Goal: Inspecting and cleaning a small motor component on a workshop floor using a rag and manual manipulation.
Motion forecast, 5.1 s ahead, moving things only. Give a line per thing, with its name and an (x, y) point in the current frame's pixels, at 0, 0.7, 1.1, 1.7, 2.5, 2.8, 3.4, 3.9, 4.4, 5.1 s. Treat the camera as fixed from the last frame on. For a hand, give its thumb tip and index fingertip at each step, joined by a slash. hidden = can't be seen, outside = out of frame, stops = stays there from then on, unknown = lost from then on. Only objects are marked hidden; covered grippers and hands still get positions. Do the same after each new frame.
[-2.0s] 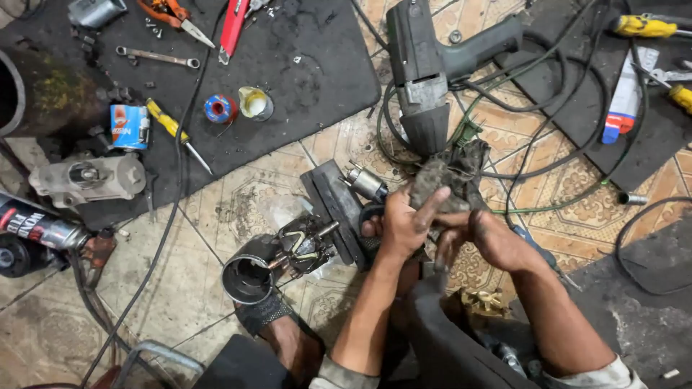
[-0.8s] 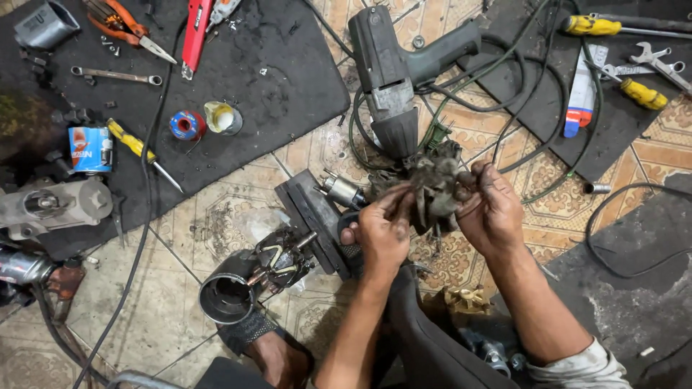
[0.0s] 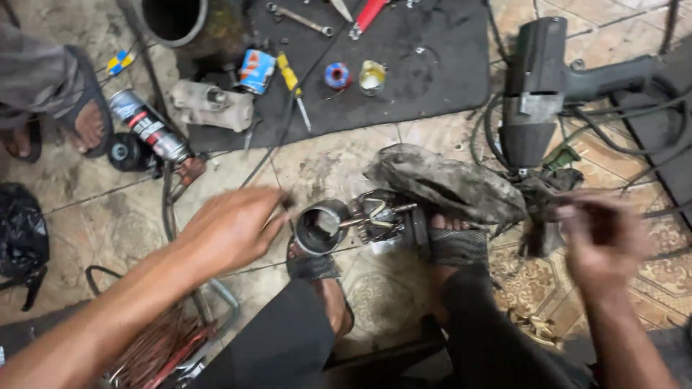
dirty grey rag: (452, 186) (550, 232) (530, 249) stops
claw-pole motor rotor with shaft: (378, 215) (378, 215) (347, 221) (349, 217) stops
left hand: (280, 220)/(281, 205) (292, 246)/(287, 233) (298, 239)/(294, 230) (312, 235)/(299, 225) stops
right hand: (561, 212)/(584, 204) (559, 239)/(580, 215) (379, 228)/(372, 208) (376, 215)/(369, 207) (372, 216)/(372, 207) (374, 214)/(373, 206) (375, 219)/(376, 202) (377, 214)/(376, 201) (375, 214)/(375, 206) (371, 209)/(372, 201)

